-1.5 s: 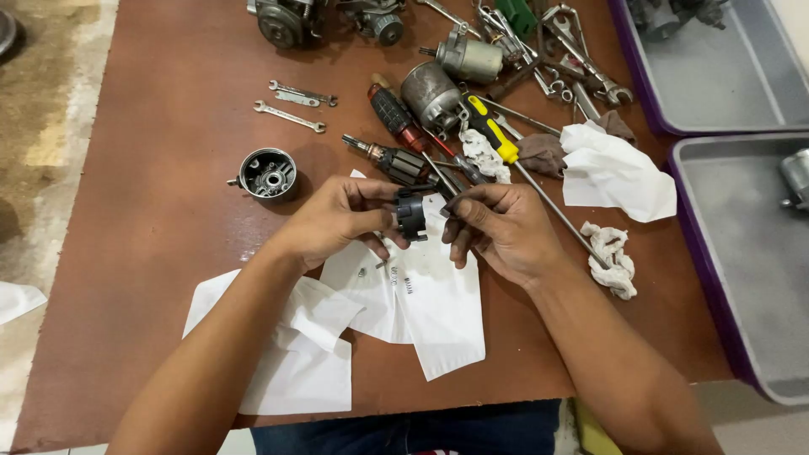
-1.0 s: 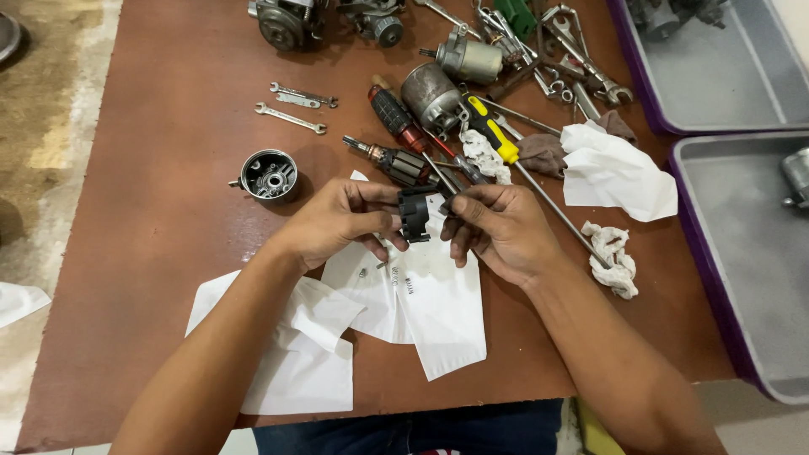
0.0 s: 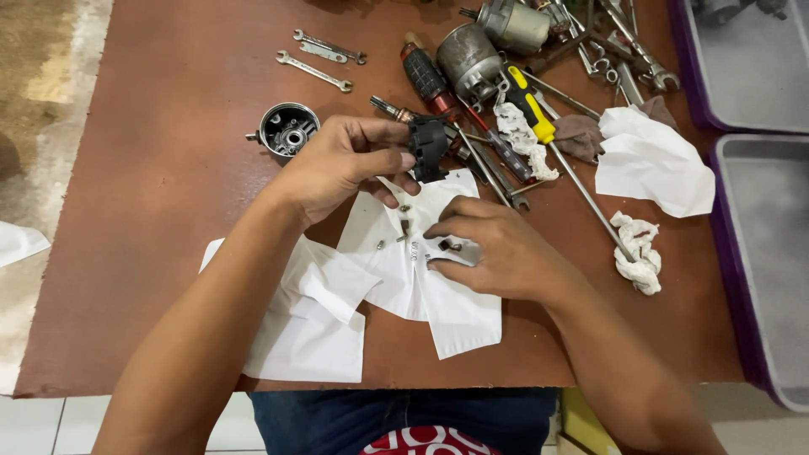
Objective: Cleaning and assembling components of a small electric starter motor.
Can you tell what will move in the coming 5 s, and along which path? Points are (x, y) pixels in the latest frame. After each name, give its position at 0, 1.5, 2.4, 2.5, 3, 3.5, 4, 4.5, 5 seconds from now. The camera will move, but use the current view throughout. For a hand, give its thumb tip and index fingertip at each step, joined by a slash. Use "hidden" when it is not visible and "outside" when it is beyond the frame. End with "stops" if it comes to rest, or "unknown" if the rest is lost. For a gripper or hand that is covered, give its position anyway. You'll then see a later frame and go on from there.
black plastic brush holder ring: (427, 148) (428, 148) (421, 184) (422, 185) (424, 194) (426, 204) stops
small metal coil spring: (413, 250) (430, 240) (472, 208) (475, 209) (471, 176) (445, 158) (446, 168) stops
left hand: (407, 160)/(420, 141) (405, 159)/(418, 143) (404, 195)/(385, 185) (412, 190)/(392, 176) (458, 192)/(473, 166) (436, 172)/(435, 155) (437, 174)/(434, 160) (431, 171)/(429, 180) (431, 157)/(430, 180)
right hand: (437, 268)/(429, 236) (429, 249)/(437, 231) (486, 220)/(482, 194) (491, 213)/(483, 193) (481, 179)/(467, 161) (449, 166)/(442, 155) (451, 179)/(448, 166) (447, 186)/(451, 168) (454, 182)/(456, 166)

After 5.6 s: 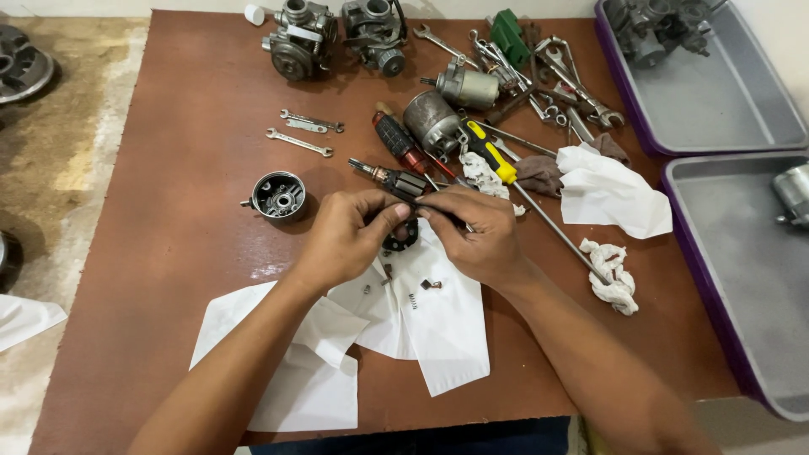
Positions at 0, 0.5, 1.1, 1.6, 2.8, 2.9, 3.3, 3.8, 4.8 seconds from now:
left hand: (406, 211)/(405, 220) (407, 206)/(405, 210) (404, 204)/(413, 223) (392, 194)/(408, 225) (409, 216)/(418, 225) (411, 215)/(418, 222) (403, 203)/(401, 200) (381, 187)/(378, 182) (392, 246)/(390, 202)
right hand: (425, 212)/(422, 200) (416, 211)/(414, 201) (414, 217)/(415, 191) (416, 215)/(418, 198) (417, 220)/(417, 203) (418, 220)/(418, 205) (424, 213)/(425, 202) (429, 208)/(430, 195) (434, 268)/(422, 248)

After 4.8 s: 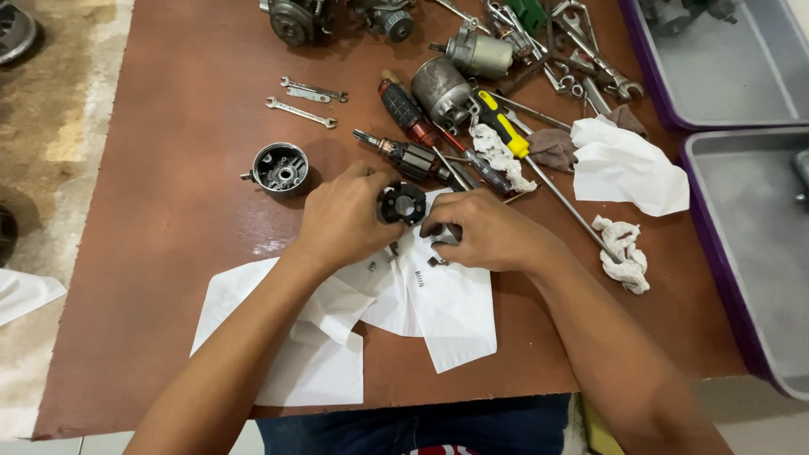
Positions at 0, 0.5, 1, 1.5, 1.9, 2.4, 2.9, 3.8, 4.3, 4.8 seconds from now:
black plastic brush holder ring: (402, 203) (402, 205) (414, 187) (416, 166) (423, 175) (426, 178) (429, 183) (417, 182) (413, 184) (414, 191)
small metal coil spring: hidden hidden (439, 206) (463, 187) (460, 188) (458, 190) (461, 183) (449, 183) (447, 183) (438, 192)
left hand: (396, 230)/(394, 183) (398, 232)/(383, 188) (417, 219)/(393, 174) (383, 161)/(418, 187) (393, 173)/(430, 195) (391, 173)/(432, 193) (394, 169)/(434, 182) (431, 213)/(393, 153) (422, 210)/(390, 156) (424, 217)/(391, 162)
right hand: (439, 253)/(427, 232) (442, 242)/(430, 222) (449, 215)/(442, 193) (481, 190)/(469, 165) (475, 195)/(464, 168) (473, 196)/(462, 171) (476, 188)/(466, 164) (457, 186)/(450, 170) (458, 185)/(456, 161) (443, 202)/(445, 181)

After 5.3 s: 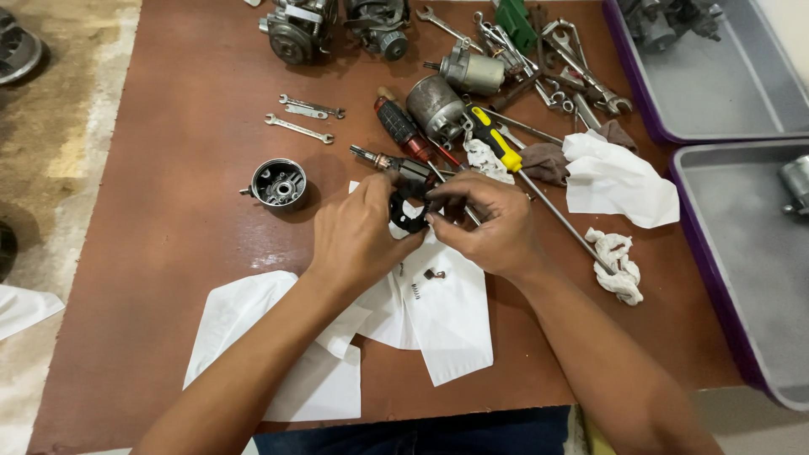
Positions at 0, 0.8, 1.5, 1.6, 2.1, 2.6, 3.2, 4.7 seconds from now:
black plastic brush holder ring: (408, 209) (416, 217) (394, 208) (385, 197) (379, 188) (387, 195) (392, 213) (395, 212)
small metal coil spring: (427, 211) (425, 226) (422, 238) stops
small metal coil spring: (416, 291) (416, 291) (416, 291) (416, 291) (413, 287) (417, 245) (417, 207) (418, 209)
left hand: (419, 231)/(393, 179) (428, 241)/(397, 194) (415, 200)/(386, 222) (396, 179)/(374, 208) (381, 163)/(357, 210) (376, 161)/(378, 208) (386, 171)/(371, 226) (386, 176)/(363, 222)
right hand: (432, 220)/(434, 197) (429, 221)/(427, 199) (441, 198)/(436, 195) (442, 214)/(438, 203) (421, 296)/(419, 280) (422, 254)/(419, 241) (426, 215)/(432, 201) (427, 216)/(426, 203)

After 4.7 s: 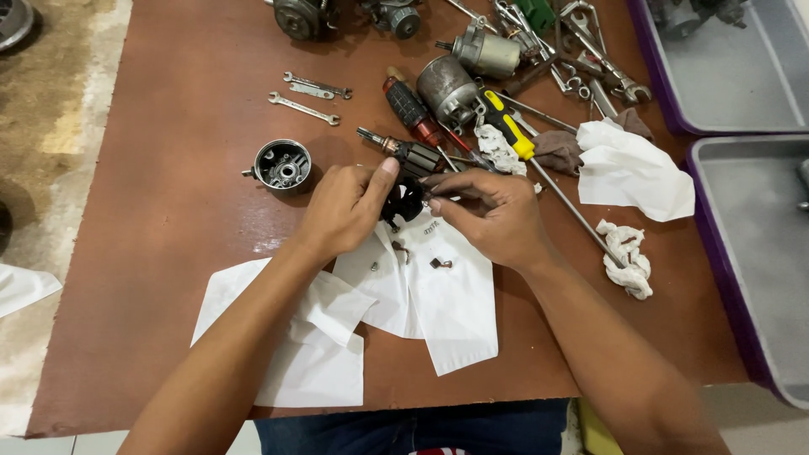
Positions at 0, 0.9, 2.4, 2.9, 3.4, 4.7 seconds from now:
left hand: (394, 162)/(368, 209) (388, 161)/(365, 211) (371, 152)/(392, 208) (374, 152)/(374, 208) (370, 149)/(369, 211) (362, 144)/(367, 205)

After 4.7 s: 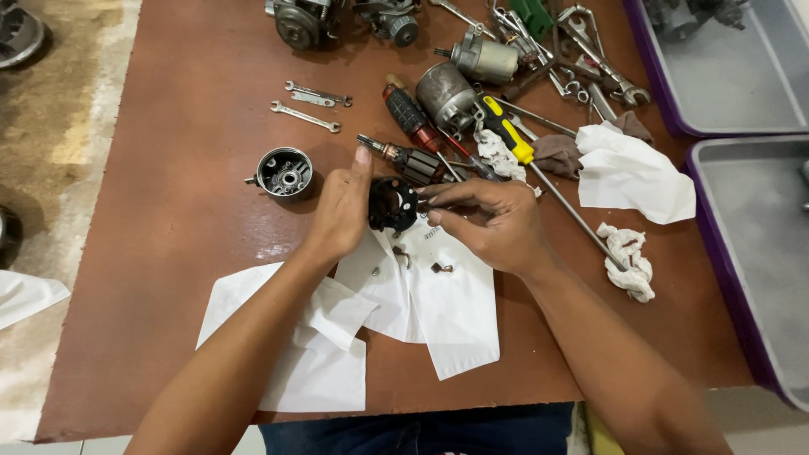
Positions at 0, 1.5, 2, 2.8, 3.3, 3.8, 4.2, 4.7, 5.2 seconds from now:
left hand: (362, 149)/(368, 209) (358, 145)/(396, 199) (378, 155)/(363, 212) (377, 159)/(361, 216) (371, 156)/(363, 215) (374, 157)/(361, 217) (371, 157)/(360, 214) (372, 157)/(365, 216) (373, 157)/(367, 215)

